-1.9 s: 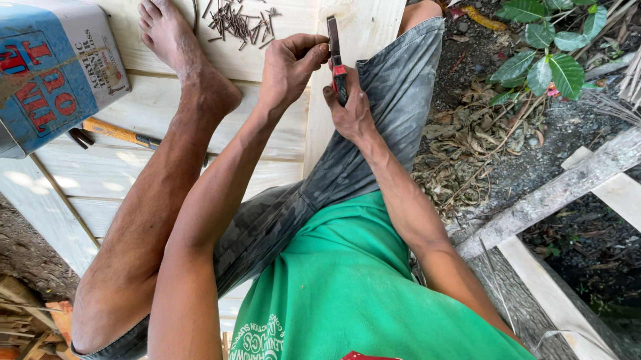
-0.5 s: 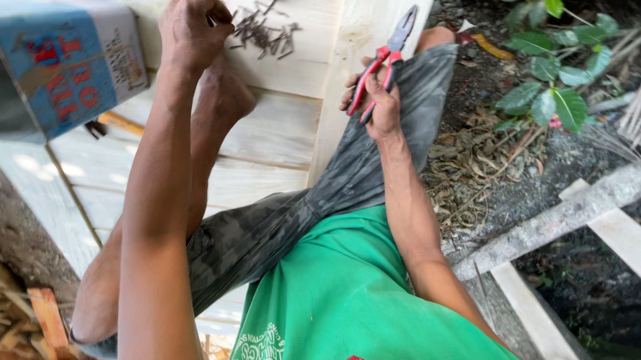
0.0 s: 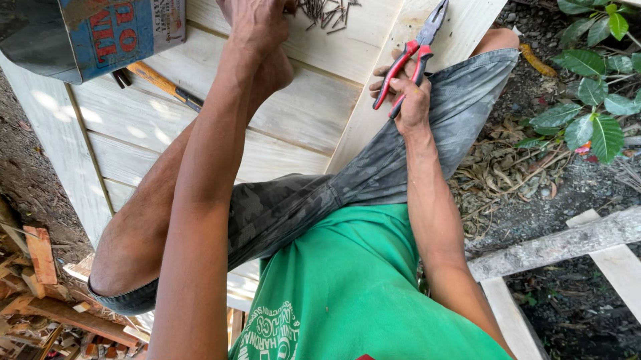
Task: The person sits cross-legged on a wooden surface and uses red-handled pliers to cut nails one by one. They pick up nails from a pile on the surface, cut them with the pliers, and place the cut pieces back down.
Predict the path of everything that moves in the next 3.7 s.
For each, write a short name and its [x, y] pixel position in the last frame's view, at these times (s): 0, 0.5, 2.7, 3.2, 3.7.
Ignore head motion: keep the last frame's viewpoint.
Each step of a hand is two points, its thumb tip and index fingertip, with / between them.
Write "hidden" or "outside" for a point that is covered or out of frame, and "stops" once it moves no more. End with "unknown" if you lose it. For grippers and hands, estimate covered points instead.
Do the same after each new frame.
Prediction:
red-handled pliers: [415, 54] [413, 53] [436, 76] [392, 74] [391, 74]
right hand: [397, 81]/[395, 52] [394, 83]/[394, 52] [421, 83]/[406, 78] [373, 95]/[375, 74] [372, 95]/[376, 73]

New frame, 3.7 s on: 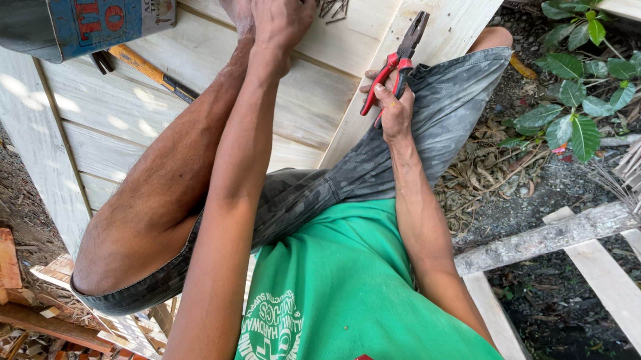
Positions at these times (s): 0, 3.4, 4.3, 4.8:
red-handled pliers: [398, 65] [435, 56] [397, 62] [392, 60]
right hand: [378, 86]/[382, 64] [425, 65]/[409, 64] [382, 91]/[384, 68] [377, 87]/[383, 64]

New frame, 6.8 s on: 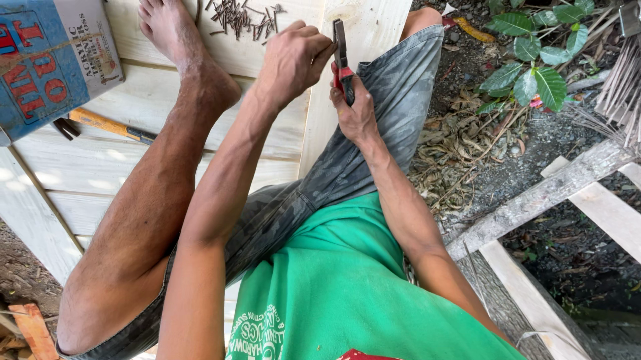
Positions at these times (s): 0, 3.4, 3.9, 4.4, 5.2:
red-handled pliers: [343, 65] [322, 34] [348, 34] [339, 60] [321, 59]
right hand: [330, 86]/[333, 68] [327, 48]/[325, 24] [341, 59]/[348, 37] [334, 88]/[336, 66] [319, 90]/[317, 60]

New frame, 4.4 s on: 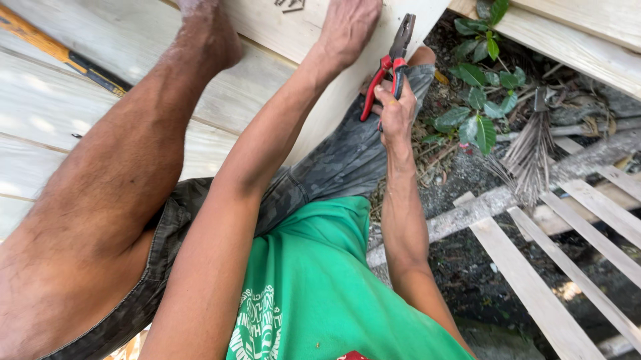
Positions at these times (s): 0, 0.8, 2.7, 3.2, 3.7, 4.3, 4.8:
red-handled pliers: [392, 65] [376, 58] [383, 61] [381, 66] [380, 70] [374, 68] [375, 63]
right hand: [379, 90]/[383, 69] [365, 88]/[370, 58] [376, 75]/[369, 55] [372, 80]/[365, 62] [368, 87]/[364, 71] [357, 87]/[363, 70] [357, 81]/[361, 69]

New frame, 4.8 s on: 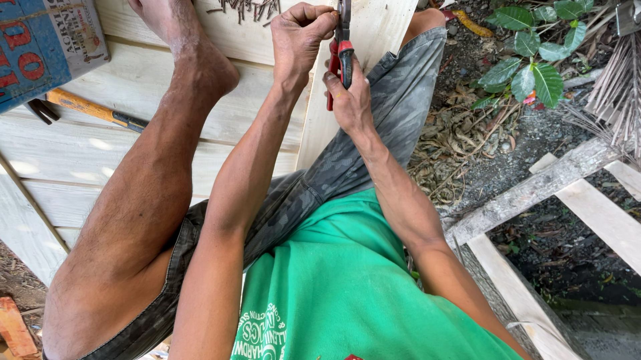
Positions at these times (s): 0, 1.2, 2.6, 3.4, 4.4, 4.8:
red-handled pliers: [342, 48] [402, 52] [351, 47] [341, 52] [356, 47] [388, 59]
small rusty nail: hidden hidden hidden outside [361, 5] hidden
left hand: [333, 16]/[333, 14] outside [237, 18]/[232, 9] outside [357, 8]/[358, 7] outside
right hand: [326, 73]/[331, 58] [386, 67]/[376, 69] [345, 65]/[336, 50] [328, 77]/[332, 51] [343, 63]/[328, 78] [375, 63]/[357, 67]

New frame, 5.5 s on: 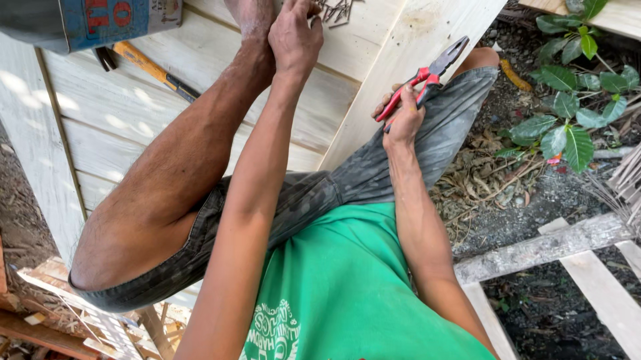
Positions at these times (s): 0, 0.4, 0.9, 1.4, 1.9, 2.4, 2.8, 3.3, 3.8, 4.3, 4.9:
red-handled pliers: [424, 80] [448, 50] [443, 30] [445, 58] [404, 66] [412, 64] [420, 68] [443, 79] [425, 73] [422, 75] [394, 72]
small rusty nail: hidden hidden hidden hidden [413, 7] [424, 25] [437, 31] hidden hidden hidden hidden
left hand: [319, 13]/[314, 7] [301, 8]/outside unknown
right hand: [412, 83]/[398, 86] [430, 56]/[419, 62] [424, 39]/[409, 44] [421, 72]/[421, 62] [385, 87]/[392, 66] [392, 83]/[399, 69] [403, 80]/[392, 89] [437, 81]/[415, 81] [412, 82]/[398, 83] [407, 85]/[396, 85] [375, 95]/[378, 78]

